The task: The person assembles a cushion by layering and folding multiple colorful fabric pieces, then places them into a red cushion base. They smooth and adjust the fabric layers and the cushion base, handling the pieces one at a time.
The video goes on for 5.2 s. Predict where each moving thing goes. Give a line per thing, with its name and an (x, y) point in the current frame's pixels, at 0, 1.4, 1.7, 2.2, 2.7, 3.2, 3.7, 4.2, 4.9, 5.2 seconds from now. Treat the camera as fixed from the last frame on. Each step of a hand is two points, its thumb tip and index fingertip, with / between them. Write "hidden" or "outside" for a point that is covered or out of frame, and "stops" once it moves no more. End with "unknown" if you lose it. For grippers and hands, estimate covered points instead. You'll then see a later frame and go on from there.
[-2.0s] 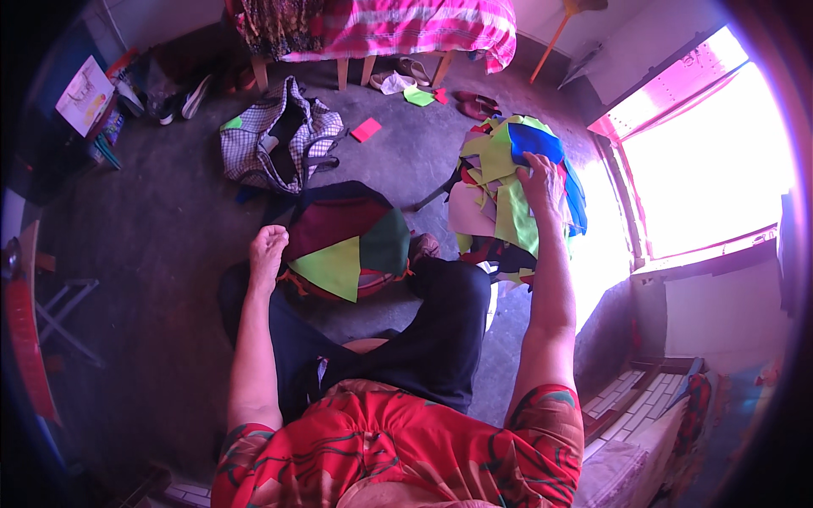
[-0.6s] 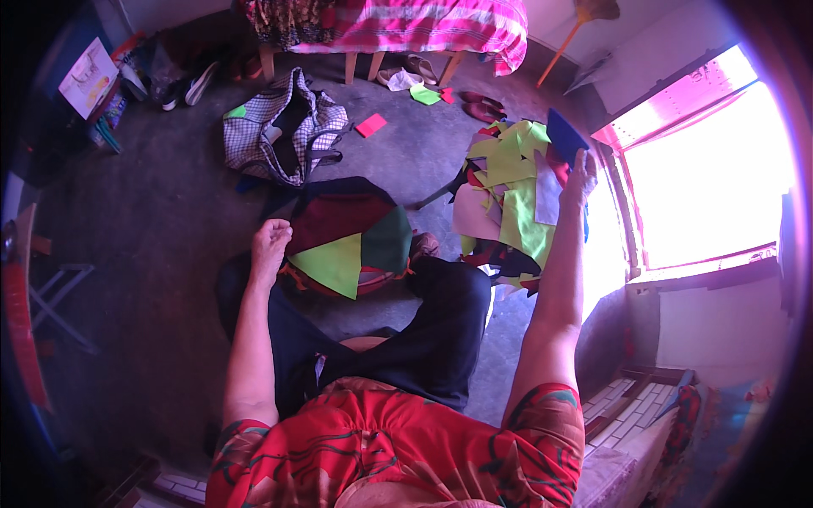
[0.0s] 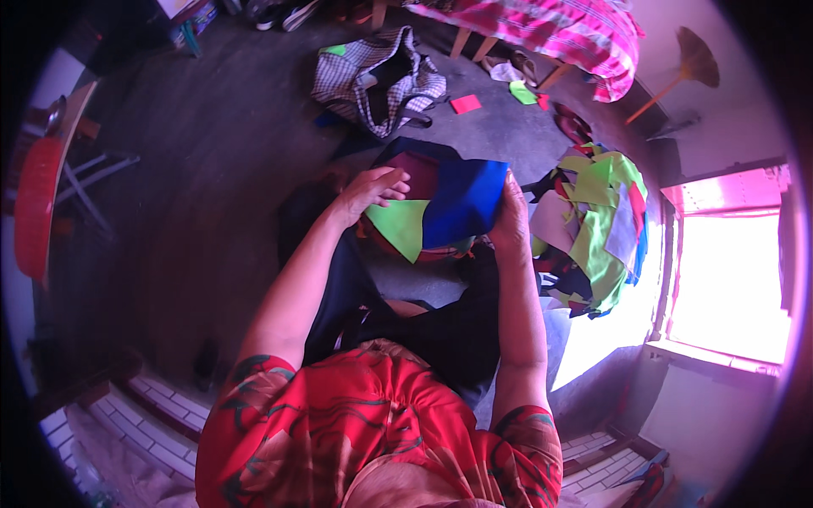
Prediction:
blue fabric piece: (462, 201) (414, 193) (412, 187) (402, 174) (414, 162) (408, 158) (409, 157) stops
blue fabric piece: (655, 248) (655, 248) (655, 248) (655, 248) (655, 248) (655, 248) (655, 248) (655, 248) (655, 248) (653, 231)
left hand: (400, 171)/(406, 181) (404, 191)/(397, 180) (396, 183)/(392, 170) (378, 166)/(373, 152) (374, 162)/(364, 149) (373, 164)/(365, 154) (375, 167)/(368, 156) (372, 166)/(370, 162) stops
right hand: (511, 174)/(493, 165) (434, 192)/(434, 191) (436, 191)/(437, 194) (427, 173)/(430, 170) (445, 172)/(451, 171) (443, 162)/(441, 150) (433, 163)/(444, 141) (408, 182)/(417, 160) (650, 235)/(664, 230) (636, 225)/(654, 225)

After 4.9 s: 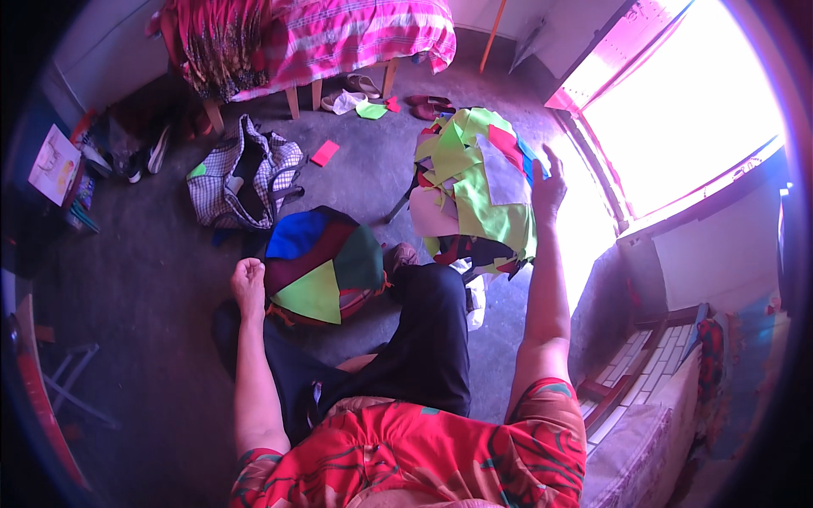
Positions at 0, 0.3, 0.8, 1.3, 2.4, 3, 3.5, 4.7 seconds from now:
blue fabric piece: (528, 157) (530, 155) (538, 158) (506, 168) (341, 285) (322, 276) (311, 263) (337, 209)
blue fabric piece: (530, 166) (532, 158) (539, 166) (510, 170) (291, 250) (310, 287) (306, 294) (288, 274)
left hand: (261, 264)/(259, 263) (264, 265)/(263, 265) (268, 267)/(266, 264) (278, 264)/(276, 261) (276, 259)/(263, 235) (317, 279)/(313, 268) (304, 270)/(304, 276) (280, 255)/(279, 255)
right hand: (534, 161)/(544, 147) (523, 160)/(542, 147) (549, 154)/(551, 152) (538, 157)/(529, 143) (332, 246)/(325, 241) (320, 258)/(314, 240) (315, 270)/(310, 246) (336, 224)/(338, 219)

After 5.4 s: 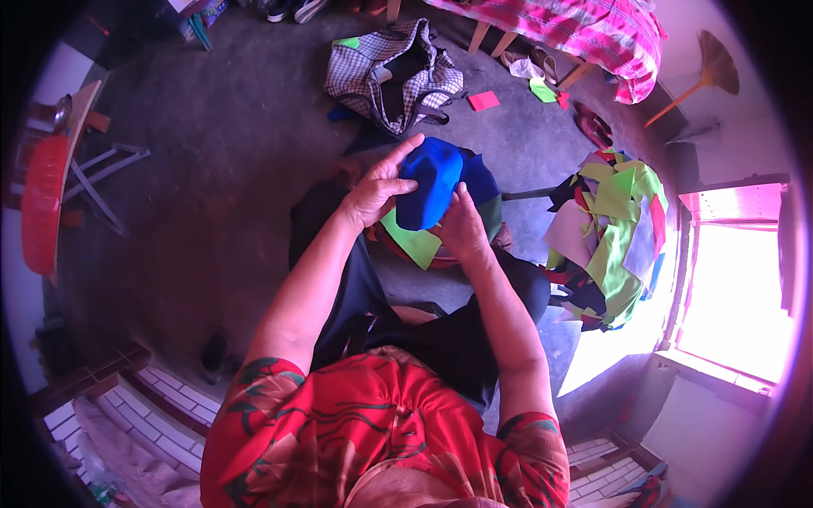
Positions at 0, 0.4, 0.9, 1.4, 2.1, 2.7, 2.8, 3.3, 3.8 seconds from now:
blue fabric piece: (428, 182) (432, 185) (431, 186) (431, 194) (431, 199) (427, 200) stops
left hand: (417, 185)/(424, 140) (415, 182)/(405, 142) (429, 199)/(426, 176) stops
right hand: (464, 184)/(433, 183) (445, 183)/(445, 172) (442, 184)/(443, 168) (434, 189)/(440, 175) (440, 182)/(439, 180) (444, 180)/(435, 182) stops

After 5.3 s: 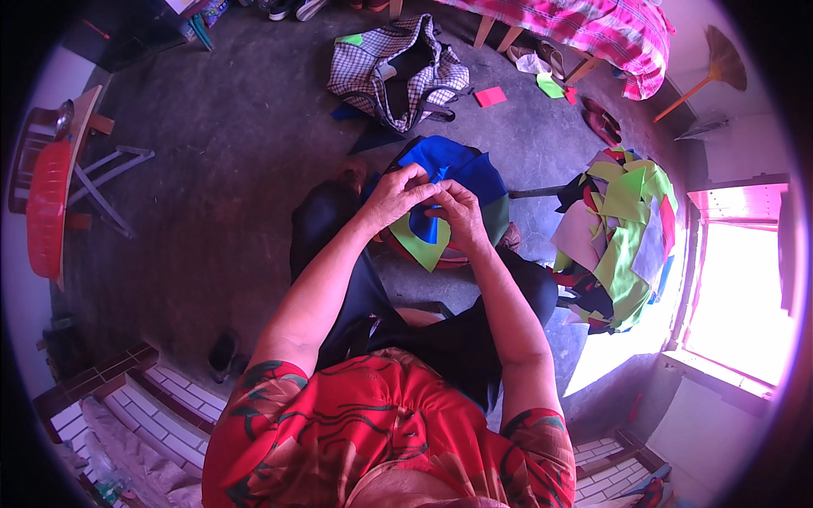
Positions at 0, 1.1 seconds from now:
blue fabric piece: (426, 208) (427, 164)
left hand: (431, 183)/(427, 186) (376, 143)/(378, 150)
right hand: (438, 188)/(432, 192) (480, 176)/(478, 170)

